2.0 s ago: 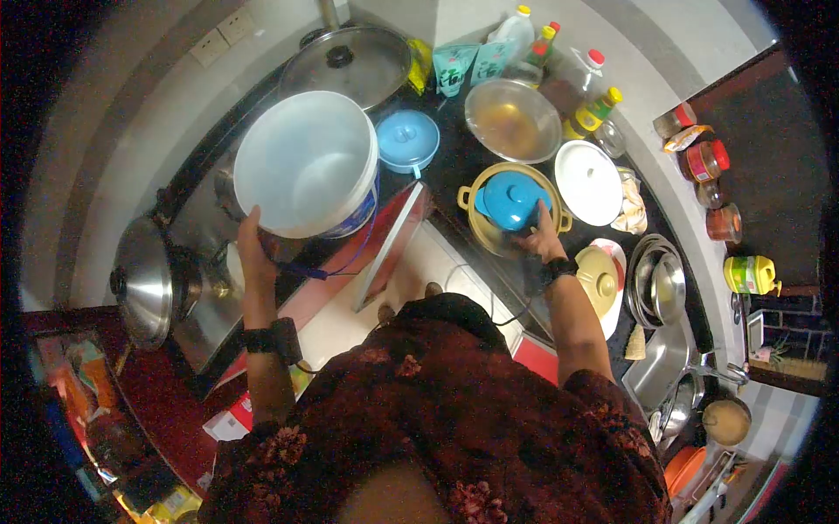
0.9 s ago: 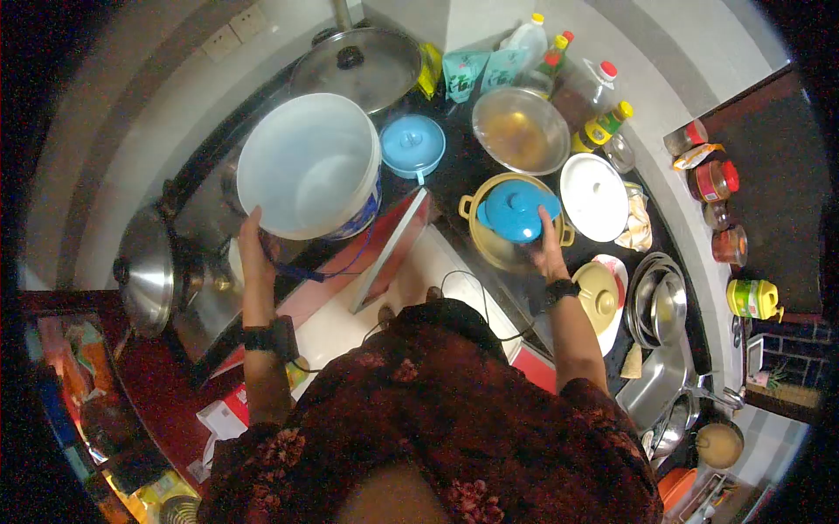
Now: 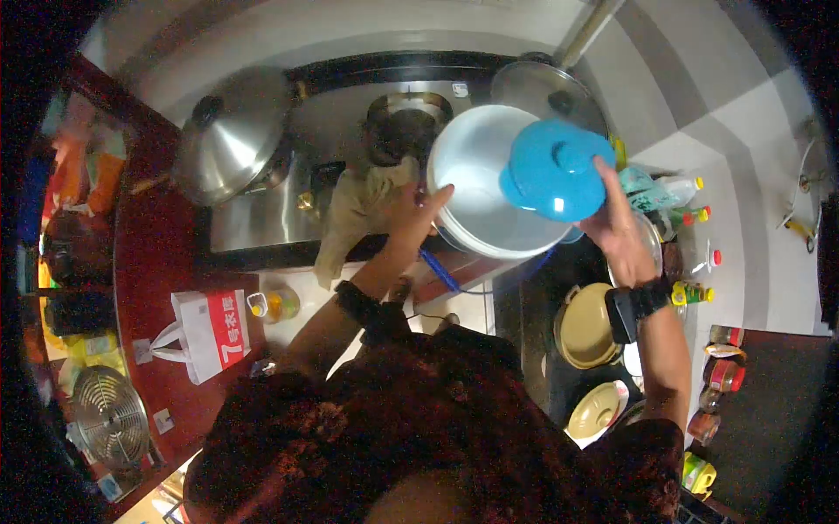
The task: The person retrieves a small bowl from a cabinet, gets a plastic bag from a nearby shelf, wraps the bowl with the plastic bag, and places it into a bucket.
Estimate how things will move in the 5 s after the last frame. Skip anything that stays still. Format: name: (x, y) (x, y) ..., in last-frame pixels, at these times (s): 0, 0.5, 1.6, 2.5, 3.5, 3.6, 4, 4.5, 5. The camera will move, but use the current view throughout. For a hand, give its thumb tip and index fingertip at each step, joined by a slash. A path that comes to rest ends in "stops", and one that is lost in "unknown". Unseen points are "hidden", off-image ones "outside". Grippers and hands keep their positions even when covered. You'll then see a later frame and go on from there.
white plastic bucket with blue label: (488, 190) (500, 182) (507, 189) (513, 195) (499, 191) stops
small blue bowl with handles: (545, 176) (480, 184) (486, 199) (489, 188) (475, 196) (474, 194) (474, 195) (474, 198) (472, 188)
blue bowl lid: (558, 169) (484, 181) (490, 197) (494, 186) (480, 194) (479, 192) (479, 193) (478, 196) (476, 187)
left hand: (450, 186)/(431, 181) (456, 192)/(435, 180) (464, 200)/(438, 182) (466, 198)/(448, 184) (447, 187)/(432, 172) (448, 188)/(433, 171) (448, 187)/(433, 171) (448, 187)/(434, 172) (447, 180)/(434, 170)
right hand: (600, 163)/(585, 157) (505, 173)/(502, 173) (501, 189)/(500, 186) (500, 184)/(510, 168) (482, 195)/(491, 181) (482, 194)/(490, 181) (482, 198)/(489, 184) (481, 200)/(490, 183) (519, 163)/(529, 144)

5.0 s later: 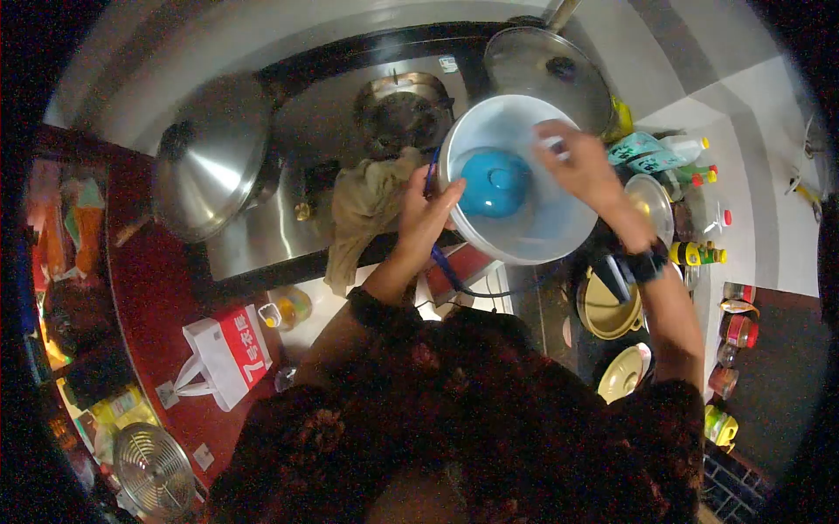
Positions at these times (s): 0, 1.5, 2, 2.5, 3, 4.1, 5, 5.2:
white plastic bucket with blue label: (516, 181) (471, 162) (479, 163) (483, 161) (483, 161) (483, 161) hidden hidden
blue bowl lid: (496, 182) (480, 176) (488, 179) (481, 179) (481, 179) hidden hidden hidden
left hand: (462, 178)/(444, 165) (476, 182)/(472, 155) (493, 184)/(479, 155) (493, 142)/(490, 110) (372, 202)/(368, 185) (403, 483)/(408, 479) outside outside
right hand: (538, 152)/(546, 127) (551, 217)/(559, 204) (556, 215)/(561, 194) (577, 227)/(551, 224) (521, 275)/(520, 264) (388, 370)/(391, 362) (277, 439)/(280, 434) (261, 453)/(264, 449)

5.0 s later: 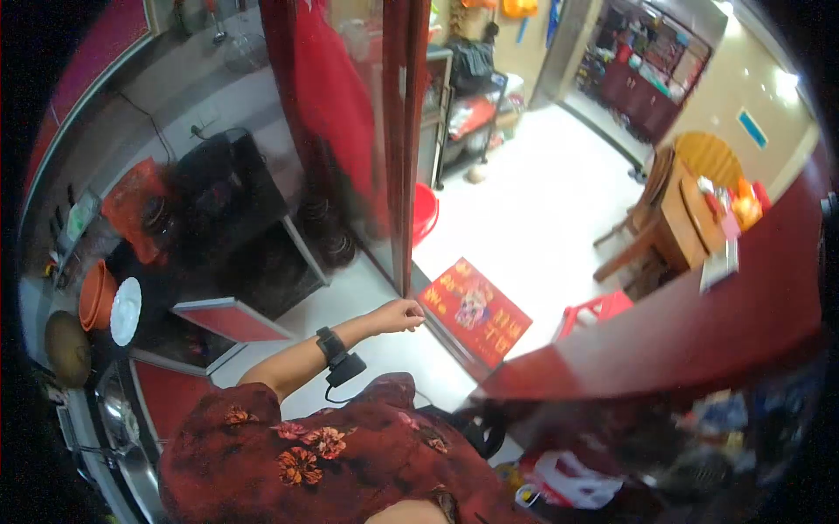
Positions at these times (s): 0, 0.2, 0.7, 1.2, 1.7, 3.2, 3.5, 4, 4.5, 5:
clear plastic bag: hidden hidden hidden hidden hidden hidden hidden (462, 36) (478, 96) (488, 177)
left hand: (423, 316)/(421, 317) (456, 255)/(454, 257) (560, 113)/(558, 116) (471, 15)/(468, 16) (422, 6)/(420, 6) (411, 16)/(406, 17) outside (467, 40)/(462, 40) (494, 99)/(489, 101) (504, 182)/(500, 190)
right hand: (493, 454)/(490, 455) (507, 402)/(505, 405) (531, 311)/(528, 317) (560, 241)/(559, 247) (540, 174)/(539, 178) (509, 150)/(510, 152) (507, 147)/(507, 149) (478, 67)/(470, 72) (479, 95)/(474, 98) (488, 184)/(490, 183)

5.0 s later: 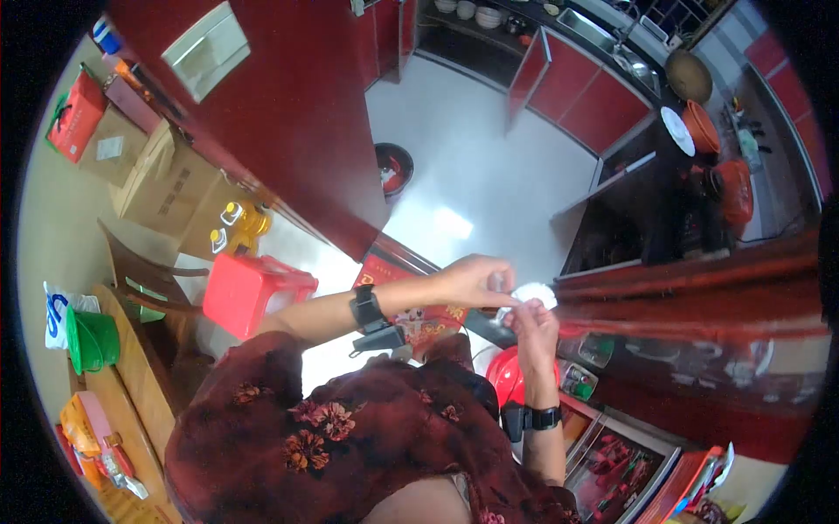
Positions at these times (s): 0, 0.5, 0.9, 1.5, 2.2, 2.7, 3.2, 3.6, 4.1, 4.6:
clear plastic bag: (528, 300) (526, 116) (512, 45) outside outside outside outside outside outside outside
left hand: (508, 297)/(506, 286) (520, 115)/(516, 108) (508, 38)/(507, 39) outside outside outside outside outside outside outside
right hand: (519, 301)/(517, 304) (524, 118)/(526, 120) (521, 39)/(522, 41) outside outside outside outside outside outside outside

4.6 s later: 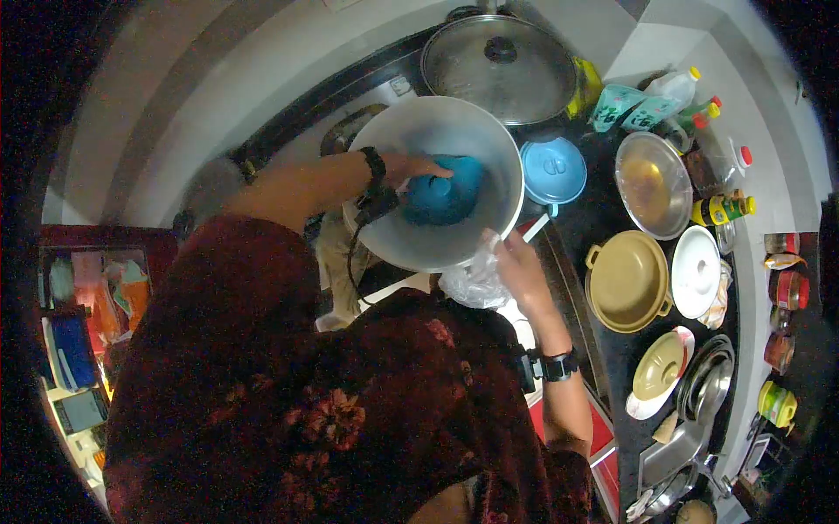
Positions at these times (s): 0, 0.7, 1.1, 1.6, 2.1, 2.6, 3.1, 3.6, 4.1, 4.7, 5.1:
small blue bowl with handles: (442, 194) (452, 200) (461, 207) (461, 207) (463, 208) (435, 154) (440, 320) (441, 351) (433, 355) (414, 349) (405, 353)
blue bowl lid: (442, 189) (452, 196) (461, 203) (461, 203) (463, 204) (436, 147) (444, 319) (441, 356) (525, 360) (492, 329) (464, 346)
clear plastic bag: (475, 278) (474, 277) (476, 274) (477, 272) (478, 272) (482, 274) (533, 420) (457, 444) (499, 516) (576, 423) (566, 412)
left hand: (451, 171)/(450, 169) (455, 179)/(456, 181) (454, 199)/(466, 195) (456, 201)/(472, 194) (451, 200)/(472, 190) (430, 123)/(445, 121) (428, 292)/(466, 280) (453, 290)/(480, 288) (428, 265)/(468, 266) (422, 239)/(462, 237) (412, 293)/(436, 296)
right hand: (489, 236)/(492, 225) (492, 236)/(495, 226) (496, 231)/(496, 222) (495, 226)/(499, 218) (496, 225)/(498, 220) (498, 224)/(497, 221) (547, 385)/(572, 295) (434, 391)/(421, 331) (465, 396)/(516, 317) (540, 397)/(561, 342) (523, 410)/(540, 357)

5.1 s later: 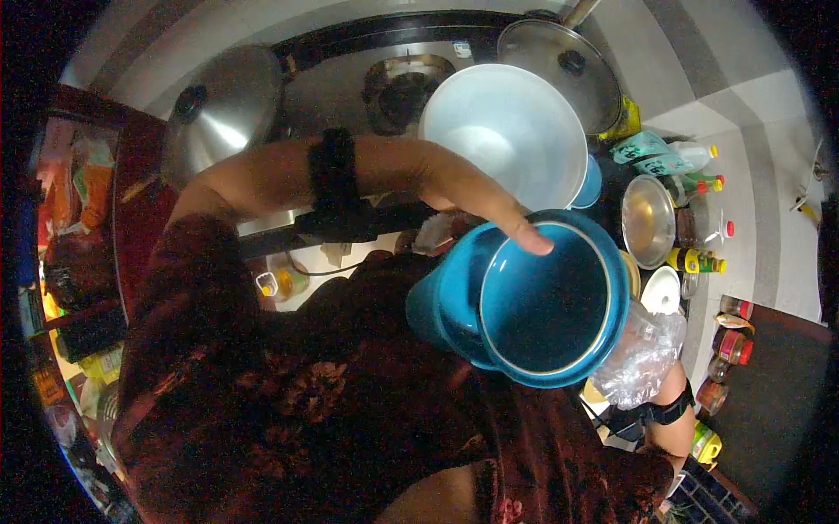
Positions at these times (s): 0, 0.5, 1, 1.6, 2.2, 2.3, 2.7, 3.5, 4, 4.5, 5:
small blue bowl with handles: (472, 299) (465, 304) (469, 307) (480, 306) (478, 312) (479, 313) (479, 305) (478, 310) (472, 319) (471, 325) (467, 316)
blue bowl lid: (551, 299) (528, 305) (518, 302) (502, 294) (501, 306) (500, 308) (492, 301) (491, 309) (481, 315) (483, 322) (481, 314)
clear plastic bag: (641, 356) (626, 362) (571, 362) (559, 361) (571, 343) (568, 343) (617, 277) (545, 232) (572, 256) (536, 236) (571, 264)
left hand: (555, 237)/(543, 248) (513, 265)/(511, 266) (511, 268)/(515, 263) (515, 252)/(522, 258) (506, 274)/(521, 266) (510, 276)/(522, 269) (484, 264)/(513, 254) (488, 276)/(514, 253) (479, 287)/(522, 252) (479, 294)/(514, 251) (479, 283)/(507, 246)
right hand: (615, 353)/(616, 316) (580, 310)/(577, 278) (576, 299)/(586, 256) (571, 303)/(583, 259) (588, 294)/(583, 255) (578, 290)/(571, 255) (640, 251)/(647, 227) (561, 224)/(566, 209) (595, 222)/(602, 209) (550, 221)/(555, 208) (604, 253)/(590, 219)

